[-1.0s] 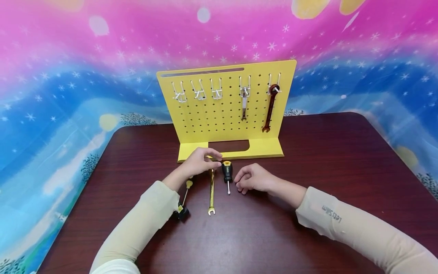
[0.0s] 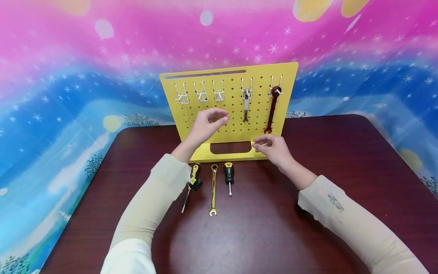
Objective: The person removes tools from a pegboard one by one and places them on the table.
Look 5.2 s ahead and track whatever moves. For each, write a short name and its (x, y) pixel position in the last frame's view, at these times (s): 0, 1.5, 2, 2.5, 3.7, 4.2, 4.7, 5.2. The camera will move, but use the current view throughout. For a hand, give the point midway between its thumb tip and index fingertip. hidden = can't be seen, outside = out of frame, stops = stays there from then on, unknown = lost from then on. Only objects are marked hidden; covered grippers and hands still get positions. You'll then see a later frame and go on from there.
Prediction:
small silver wrench: (246, 106) (248, 106) (247, 108) (249, 108) (249, 114) (250, 121) (248, 129) (250, 136)
left hand: (231, 116) (248, 103) (249, 103) (251, 103) (252, 109) (253, 116) (251, 123) (252, 130)
right hand: (256, 143) (249, 121) (248, 122) (249, 124) (250, 130) (251, 138) (250, 145) (254, 151)

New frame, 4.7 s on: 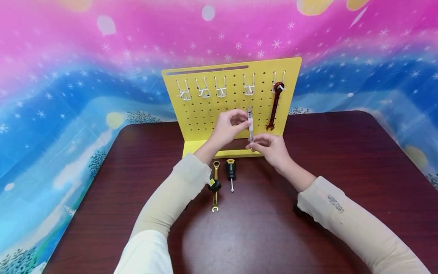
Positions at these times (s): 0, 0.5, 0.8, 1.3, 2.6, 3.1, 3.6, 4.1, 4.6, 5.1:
small silver wrench: (250, 126) (252, 133) (253, 139) (252, 151) (252, 172) (252, 174) (252, 175) (252, 176) (249, 179) (249, 179)
left hand: (253, 120) (254, 126) (255, 132) (253, 143) (253, 164) (253, 167) (253, 170) (253, 171) (252, 170) (255, 148)
right hand: (253, 142) (256, 148) (255, 156) (256, 168) (256, 189) (257, 190) (257, 189) (257, 190) (264, 188) (274, 167)

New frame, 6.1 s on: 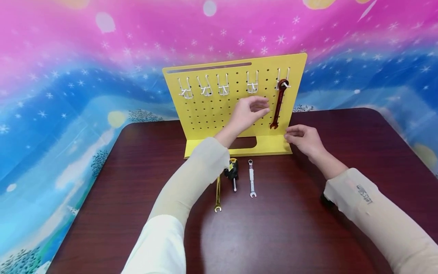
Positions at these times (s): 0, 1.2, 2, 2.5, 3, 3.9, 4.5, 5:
large red wrench: (279, 104) (280, 106) (281, 108) (282, 110) (283, 110) (286, 111) (287, 115) (285, 125)
left hand: (272, 105) (284, 96) (285, 96) (286, 96) (288, 96) (291, 96) (292, 101) (290, 111)
right hand: (288, 133) (280, 127) (282, 131) (280, 135) (282, 135) (282, 137) (284, 143) (283, 155)

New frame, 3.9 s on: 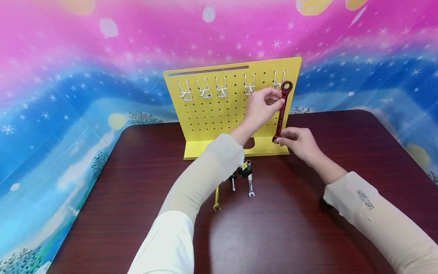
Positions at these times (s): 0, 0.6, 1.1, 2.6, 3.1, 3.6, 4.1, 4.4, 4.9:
large red wrench: (282, 112) (283, 116) (281, 126) (274, 154) (273, 163) (272, 169) (271, 177) (271, 180) (271, 183)
left hand: (287, 98) (288, 102) (286, 112) (275, 138) (273, 147) (273, 152) (271, 161) (270, 164) (270, 169)
right hand: (279, 138) (281, 143) (280, 154) (278, 183) (276, 192) (279, 199) (278, 207) (280, 209) (282, 212)

